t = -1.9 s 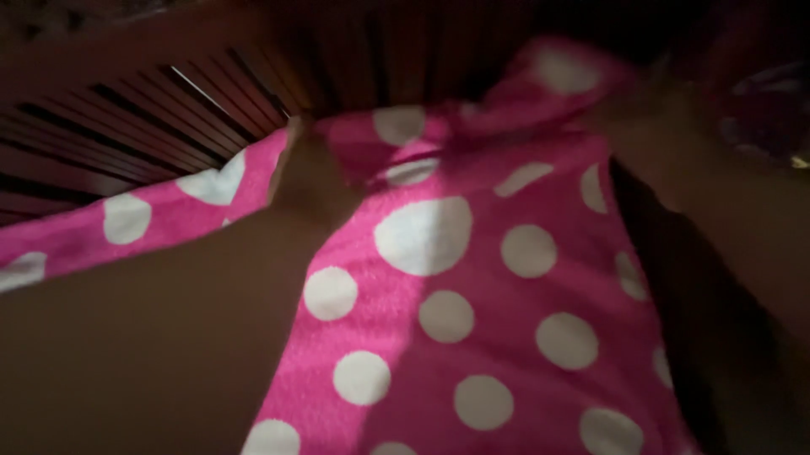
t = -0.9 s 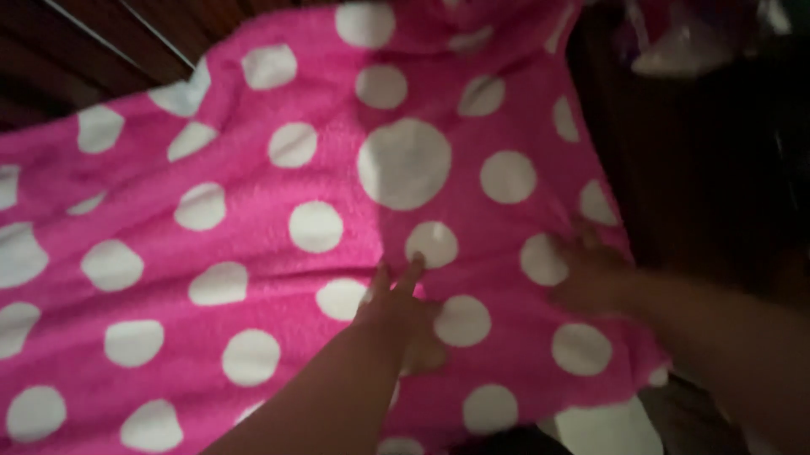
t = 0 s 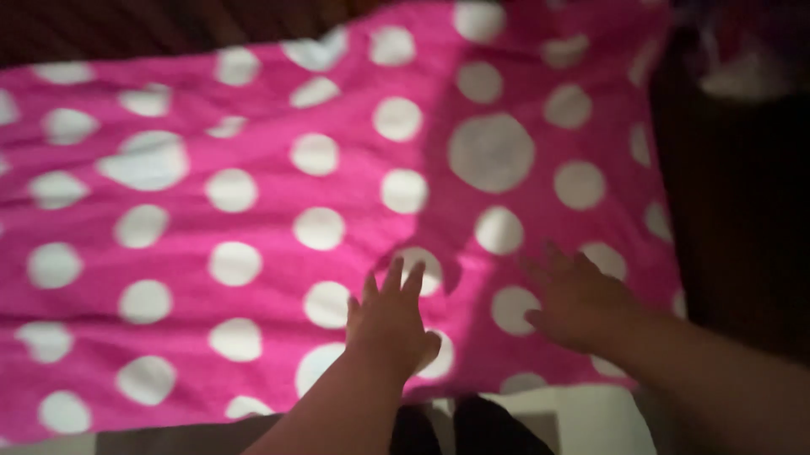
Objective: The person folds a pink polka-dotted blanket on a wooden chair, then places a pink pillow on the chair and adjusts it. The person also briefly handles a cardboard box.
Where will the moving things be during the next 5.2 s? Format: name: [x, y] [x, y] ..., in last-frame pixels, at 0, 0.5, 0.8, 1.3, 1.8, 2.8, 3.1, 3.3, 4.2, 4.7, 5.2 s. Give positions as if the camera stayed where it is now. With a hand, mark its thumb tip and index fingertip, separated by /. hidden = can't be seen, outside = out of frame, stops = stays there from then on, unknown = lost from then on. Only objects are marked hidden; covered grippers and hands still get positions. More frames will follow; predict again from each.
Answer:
pink polka-dot blanket: [278, 215] [234, 238] [234, 238] [201, 250] [110, 288] [49, 306] [59, 283] [64, 270] [94, 279] [81, 300] [100, 303]
left hand: [425, 339]/[418, 259] [213, 272]/[162, 175] [156, 334]/[109, 250] [174, 352]/[150, 287] [56, 410]/outside outside outside outside outside outside outside
right hand: [526, 316]/[517, 263] [299, 267]/[292, 159] [245, 322]/[226, 236] [256, 369]/[230, 304] [148, 395]/[129, 291] outside/[46, 404] outside/[40, 409] [23, 442]/[21, 364] [50, 285]/[44, 234] [7, 231]/[12, 204] [16, 240]/[34, 223]

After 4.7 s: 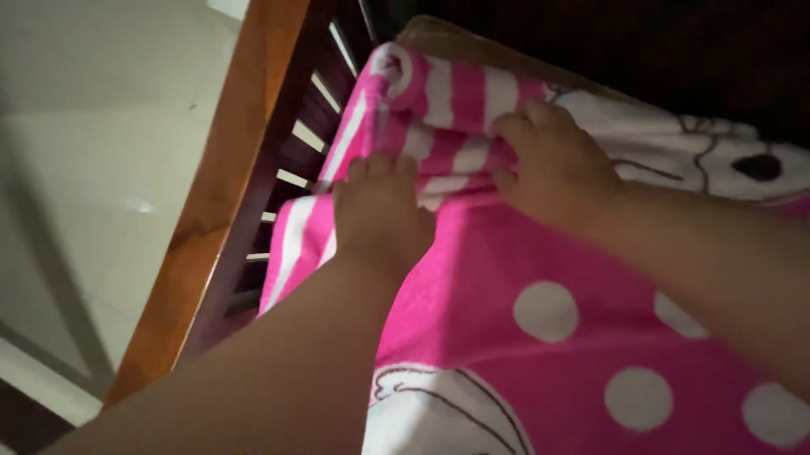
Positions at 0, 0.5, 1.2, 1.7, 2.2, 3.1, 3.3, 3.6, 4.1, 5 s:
pink polka-dot blanket: [557, 297] [554, 301] [536, 305] [507, 314] [504, 296] [520, 281] [530, 281] [570, 301] outside outside
left hand: [425, 216]/[404, 174] [413, 199]/[397, 137] [386, 333]/[381, 273] [329, 369]/[325, 306] [319, 331]/[289, 279] [366, 352]/[364, 272] [364, 348]/[368, 274] [392, 343]/[399, 255] [461, 408]/[454, 312] unknown
right hand: [500, 180]/[497, 144] [467, 186]/[464, 166] [454, 234]/[441, 175] [418, 239]/[399, 182] [418, 218]/[413, 205] unknown

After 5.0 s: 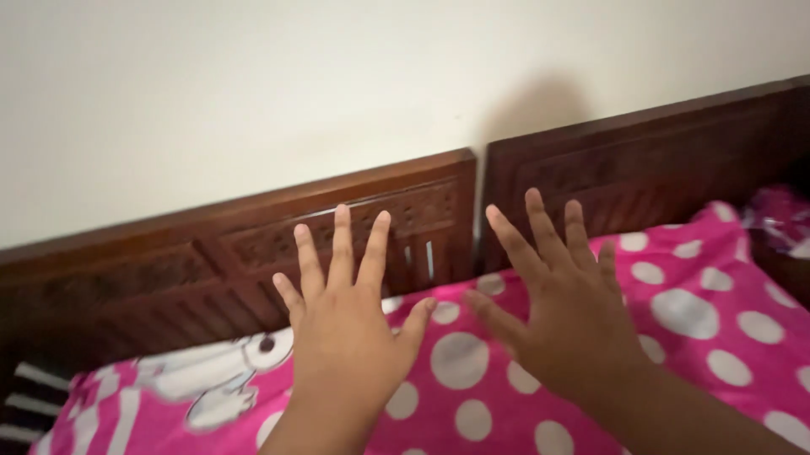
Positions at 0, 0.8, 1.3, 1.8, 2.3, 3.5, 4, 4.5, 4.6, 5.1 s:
pink flower-print pillow: hidden outside outside outside outside outside outside outside outside [758, 297]
left hand: [431, 306]/[382, 202] [668, 281]/[641, 112] outside outside outside outside outside outside/[774, 111] outside/[766, 144] [646, 210]/[579, 186]
right hand: [465, 301]/[493, 205] [709, 321]/outside outside outside outside outside outside outside outside [772, 216]/[763, 189]

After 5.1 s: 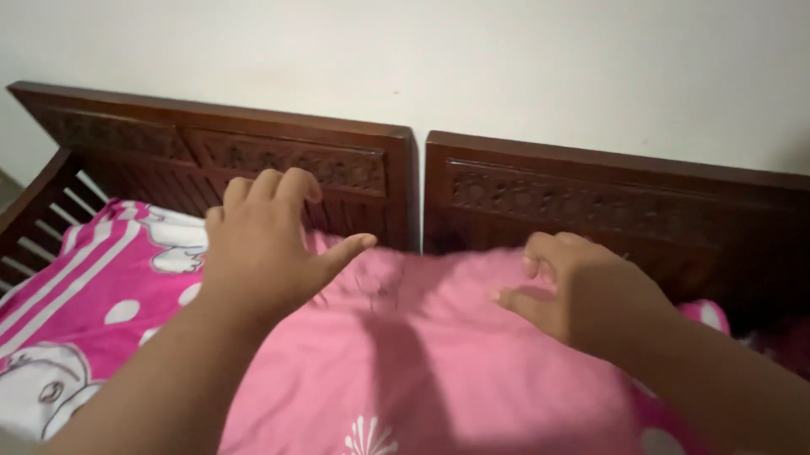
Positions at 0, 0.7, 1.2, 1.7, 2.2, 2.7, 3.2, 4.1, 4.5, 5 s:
pink flower-print pillow: [424, 360] [368, 343] [385, 340] [417, 327] [422, 281] [420, 252] [386, 262] [426, 275] [434, 284] [447, 252]
left hand: [363, 245]/[308, 204] [323, 309]/[295, 288] [304, 311]/[260, 318] [314, 295]/[296, 297] [310, 262]/[289, 250] [293, 261]/[273, 244] [317, 244]/[289, 179] [353, 223]/[382, 203] [374, 202]/[379, 201] [376, 164]/[375, 167]
right hand: [499, 297]/[531, 270] [466, 335]/[492, 312] [491, 335]/[559, 322] [508, 325]/[543, 336] [529, 297]/[571, 271] [535, 290]/[579, 278] [473, 273]/[511, 213] [501, 253]/[492, 224] [529, 250]/[522, 230] [549, 198]/[555, 196]

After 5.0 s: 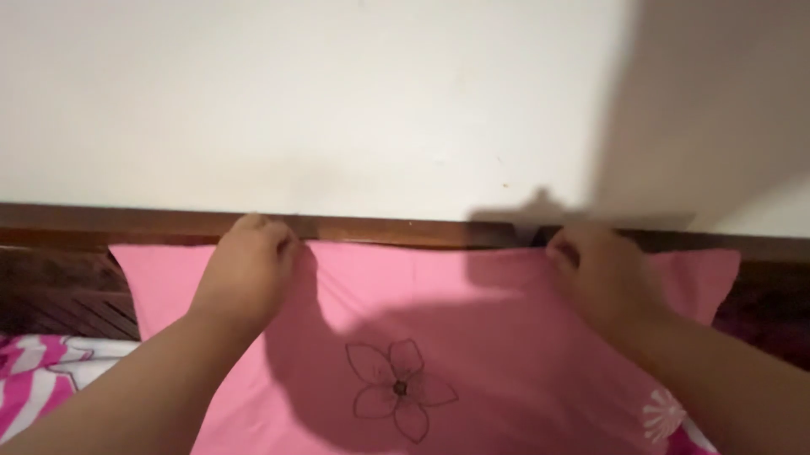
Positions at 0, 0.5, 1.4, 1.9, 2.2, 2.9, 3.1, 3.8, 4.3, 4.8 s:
pink flower-print pillow: [418, 367] [396, 366] outside stops
left hand: [291, 244]/[291, 244] [222, 275]/[217, 270] [329, 306]/[277, 210] [428, 326]/[385, 141] [470, 417]/[441, 176] outside outside outside outside outside
right hand: [550, 265]/[555, 258] [572, 290]/[575, 271] [516, 332]/[557, 254] [507, 369]/[644, 201] outside unknown

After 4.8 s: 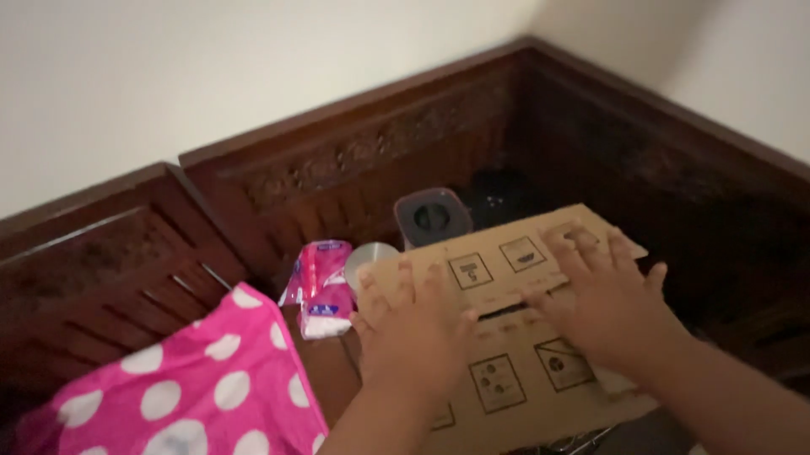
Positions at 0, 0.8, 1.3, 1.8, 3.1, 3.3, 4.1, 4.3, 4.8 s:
brown cardboard box: [506, 322] [506, 322] [506, 322] [506, 322] [541, 343] [542, 337] [562, 331] [554, 332] [534, 342]
left hand: [470, 318]/[430, 263] [448, 360]/[410, 306] [398, 330]/[336, 325] [356, 321]/[330, 342] [346, 325]/[371, 345] [348, 322]/[369, 342] [352, 322]/[327, 352] [356, 321]/[335, 363] [343, 300]/[332, 341]
right hand: [529, 294]/[552, 232] [552, 312]/[561, 260] [579, 280]/[605, 247] [581, 269]/[609, 245] [612, 257]/[574, 280] [602, 254]/[569, 280] [601, 242]/[611, 262] [595, 237]/[608, 259] [616, 259]/[617, 283]

